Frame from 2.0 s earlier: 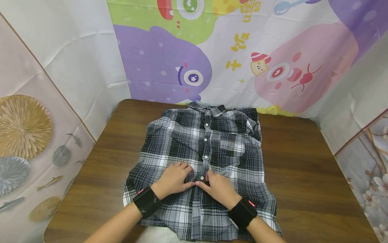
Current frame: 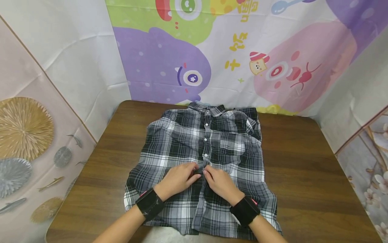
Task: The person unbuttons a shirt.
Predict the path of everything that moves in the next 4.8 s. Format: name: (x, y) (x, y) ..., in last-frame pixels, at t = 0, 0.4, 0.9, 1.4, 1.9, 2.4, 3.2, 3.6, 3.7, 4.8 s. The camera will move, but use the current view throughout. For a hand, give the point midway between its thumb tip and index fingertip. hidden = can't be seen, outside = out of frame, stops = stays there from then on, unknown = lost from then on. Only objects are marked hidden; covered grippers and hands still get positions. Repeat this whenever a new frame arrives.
left hand: (197, 170) (203, 161) (203, 151) (204, 150) (204, 151) (201, 153) (189, 161) (186, 166) stops
right hand: (202, 171) (205, 165) (205, 151) (207, 148) (207, 149) (209, 152) (220, 167) (224, 171) (226, 172) (214, 159)

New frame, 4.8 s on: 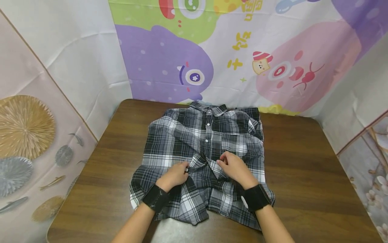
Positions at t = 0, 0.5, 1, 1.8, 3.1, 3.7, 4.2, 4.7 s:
left hand: (187, 168) (187, 168) (187, 168) (190, 168) (208, 144) stops
right hand: (216, 159) (205, 158) (205, 159) (207, 154) (211, 143) stops

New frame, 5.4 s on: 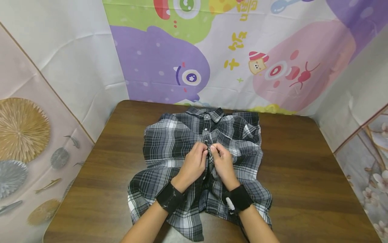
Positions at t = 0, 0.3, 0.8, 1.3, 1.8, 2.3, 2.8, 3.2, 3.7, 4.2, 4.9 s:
left hand: (204, 149) (205, 149) (205, 149) (205, 147) (203, 148) (196, 148) (189, 155) (188, 161) (187, 166) stops
right hand: (208, 147) (208, 147) (208, 148) (207, 148) (209, 149) (215, 150) (222, 160) (222, 166) (221, 167) (222, 158) (205, 149)

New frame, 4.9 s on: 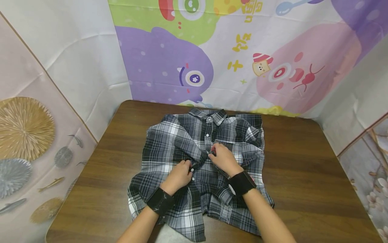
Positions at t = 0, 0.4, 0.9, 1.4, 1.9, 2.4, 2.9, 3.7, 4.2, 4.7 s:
left hand: (191, 168) (191, 168) (191, 168) (192, 169) (197, 177) (198, 175) (198, 171) (202, 153) stops

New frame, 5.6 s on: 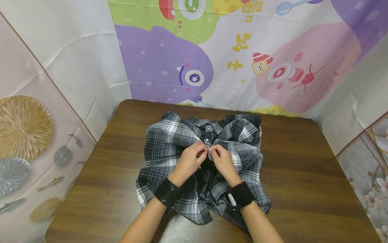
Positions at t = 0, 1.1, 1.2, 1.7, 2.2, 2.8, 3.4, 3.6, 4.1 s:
left hand: (204, 150) (189, 153) (187, 154) (184, 160) stops
right hand: (208, 148) (218, 156) (219, 158) (220, 163) (220, 160) (209, 146) (199, 144) (201, 145) (203, 148)

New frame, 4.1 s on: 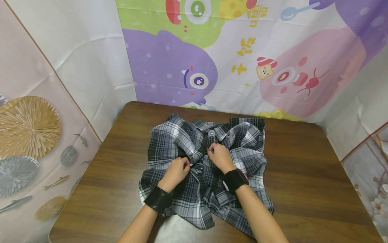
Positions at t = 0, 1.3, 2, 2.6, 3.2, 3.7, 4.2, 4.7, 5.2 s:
left hand: (188, 164) (205, 149) (207, 154) (207, 155) (207, 157) (204, 157) stops
right hand: (207, 150) (212, 144) (212, 152) (213, 152) (212, 154) (213, 155) (213, 155) (217, 142) (210, 145)

